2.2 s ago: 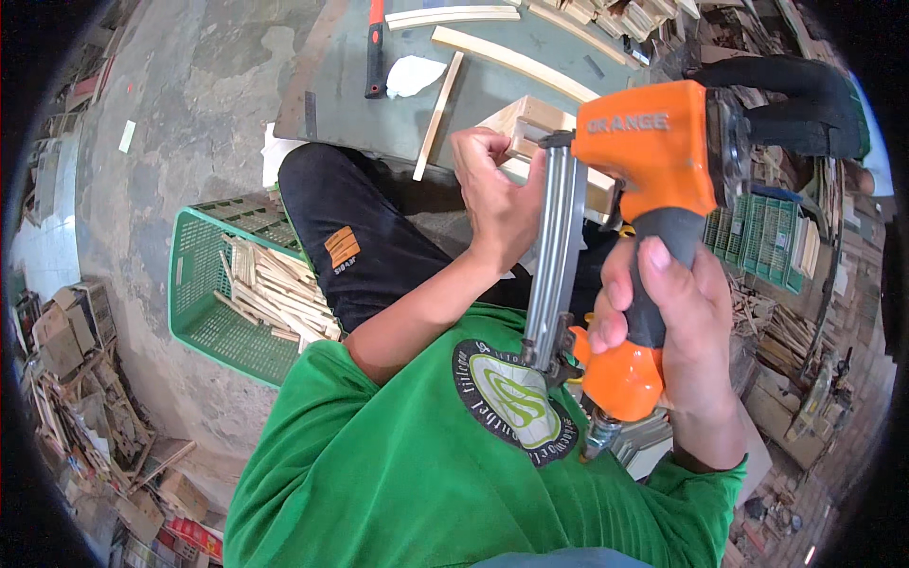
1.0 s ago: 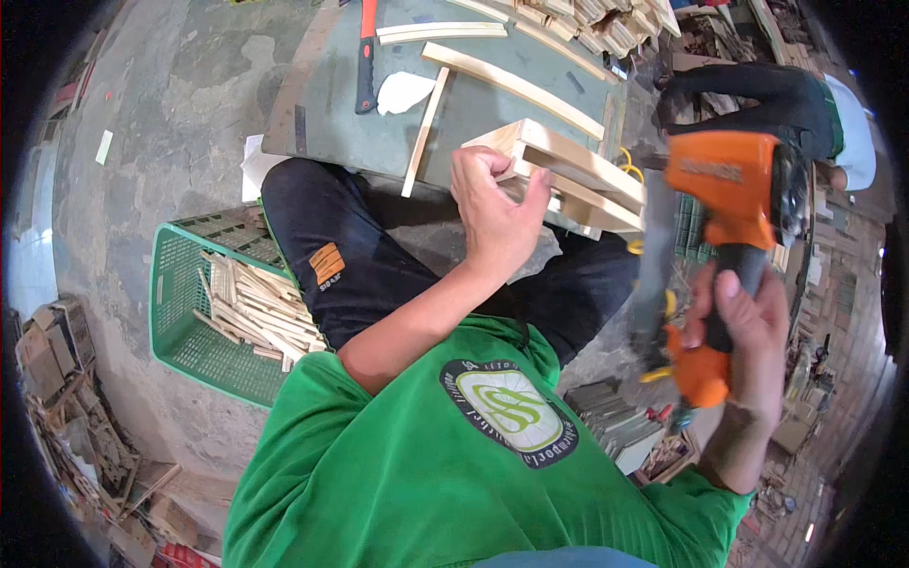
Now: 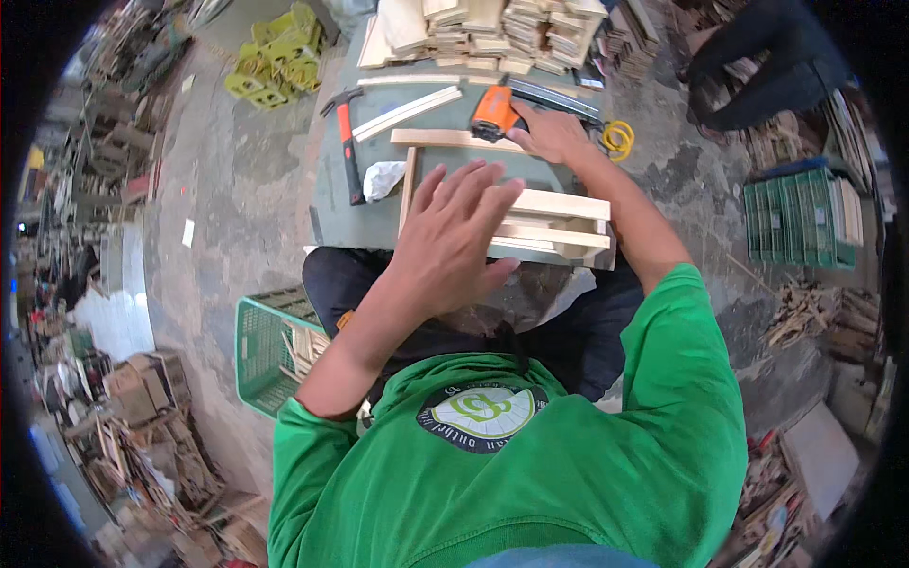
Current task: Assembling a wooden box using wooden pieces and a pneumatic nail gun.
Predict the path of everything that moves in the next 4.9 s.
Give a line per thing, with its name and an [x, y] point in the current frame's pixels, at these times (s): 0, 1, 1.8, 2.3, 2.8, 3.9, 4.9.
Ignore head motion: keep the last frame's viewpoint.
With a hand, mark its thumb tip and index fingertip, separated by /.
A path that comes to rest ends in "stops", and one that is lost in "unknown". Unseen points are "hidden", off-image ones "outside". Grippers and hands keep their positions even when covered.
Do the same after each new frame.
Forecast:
slatted wooden box: [537, 224] [501, 190] [490, 187] [503, 184] stops
white glue bag: [384, 179] [384, 179] [388, 173] [446, 252] [472, 213] [445, 190] [621, 226]
left hand: [502, 243]/[508, 183] [399, 256]/[400, 247] [381, 187]/[380, 179] [463, 288]/[449, 269] [333, 257]/[329, 252] [343, 252]/[339, 251] [339, 251]/[334, 248]
right hand: [518, 134]/[525, 104] [549, 174]/[526, 147] [521, 191]/[520, 148] [453, 253]/[454, 218] [462, 204]/[464, 188] [440, 195]/[449, 181] [612, 209]/[615, 205]

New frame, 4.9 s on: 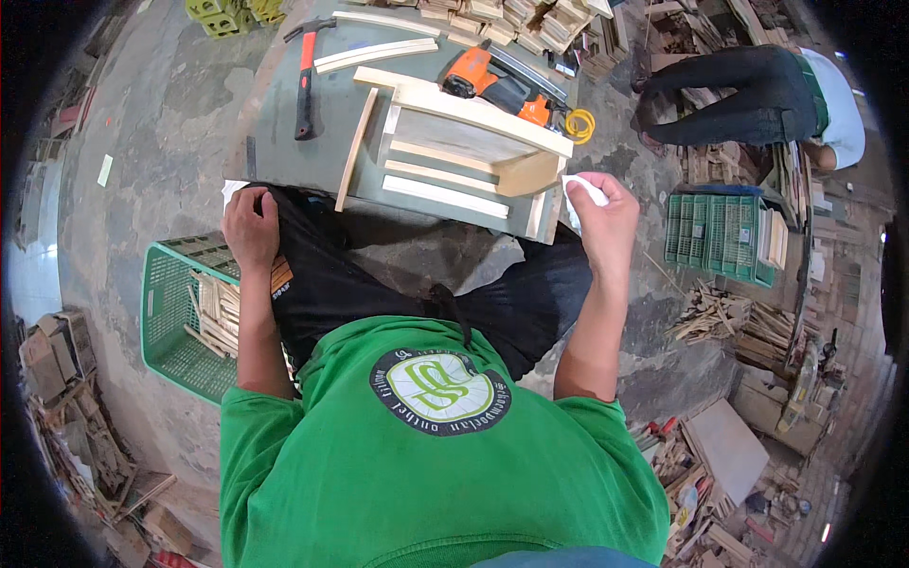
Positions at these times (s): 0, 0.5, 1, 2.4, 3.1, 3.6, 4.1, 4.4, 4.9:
white glue bag: [584, 199] [579, 200] [540, 226] [306, 150] stops
thin wooden slat: [355, 149] [355, 149] [355, 149] [313, 196] [471, 143] [462, 138] stops
left hand: [267, 193]/[262, 190] [267, 194]/[262, 192] [303, 206]/[304, 200] [377, 223]/[384, 206] [359, 110]/[368, 116] [365, 112]/[366, 115] stops
right hand: [571, 183]/[573, 181] [568, 187]/[570, 184] [540, 220]/[540, 200] [402, 244]/[402, 228] [570, 184]/[568, 171] [556, 172]/[562, 163] stops

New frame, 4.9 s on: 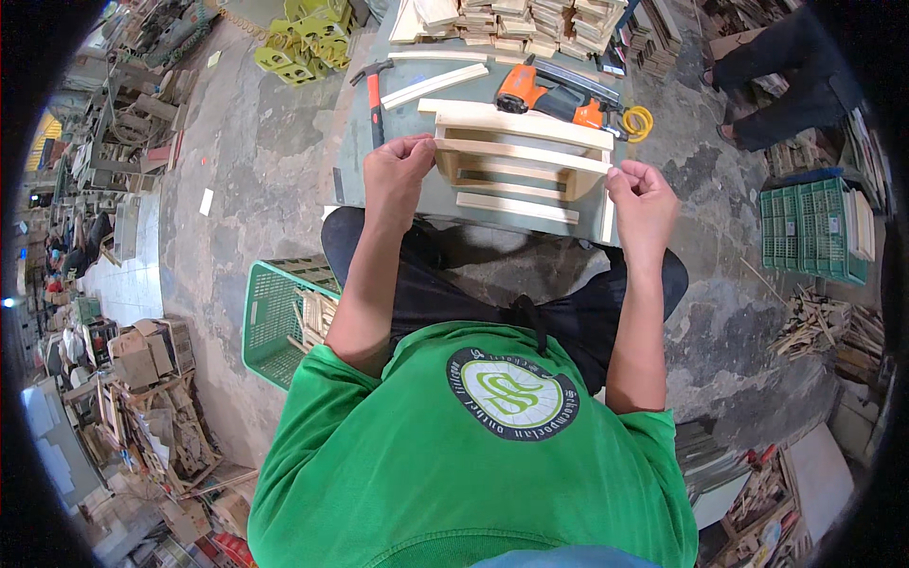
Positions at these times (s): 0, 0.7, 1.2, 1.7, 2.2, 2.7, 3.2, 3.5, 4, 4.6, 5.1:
thin wooden slat: [523, 153] [521, 147] [494, 151] stops
left hand: [430, 140]/[434, 142] [440, 137]/[429, 130] [585, 182]/[592, 168] [582, 178]/[583, 170] [582, 178]/[579, 172] [579, 179]/[575, 171] [588, 173]/[584, 159] [577, 182]/[575, 168] [582, 173]/[575, 167] stops
right hand: [613, 171]/[619, 167] [607, 177]/[610, 164] [581, 181]/[597, 169] [576, 182]/[594, 171] [576, 184]/[594, 171] [575, 184]/[589, 171] [577, 188]/[592, 171] [571, 190]/[586, 176] [571, 181]/[588, 170] stops

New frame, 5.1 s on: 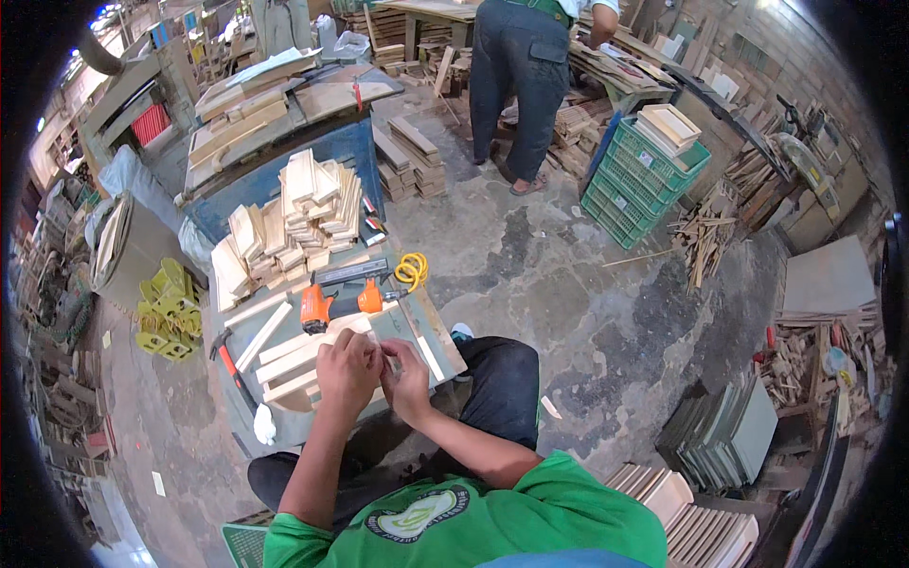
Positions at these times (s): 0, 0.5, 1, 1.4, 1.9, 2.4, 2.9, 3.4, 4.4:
right hand: [381, 359]/[384, 343] [384, 359]/[385, 344] [385, 357]/[389, 343] [386, 365]/[389, 346] [380, 367]/[382, 349] [379, 369]/[381, 349] [380, 366]/[382, 348] [388, 362]/[389, 346] [410, 322]/[409, 307]

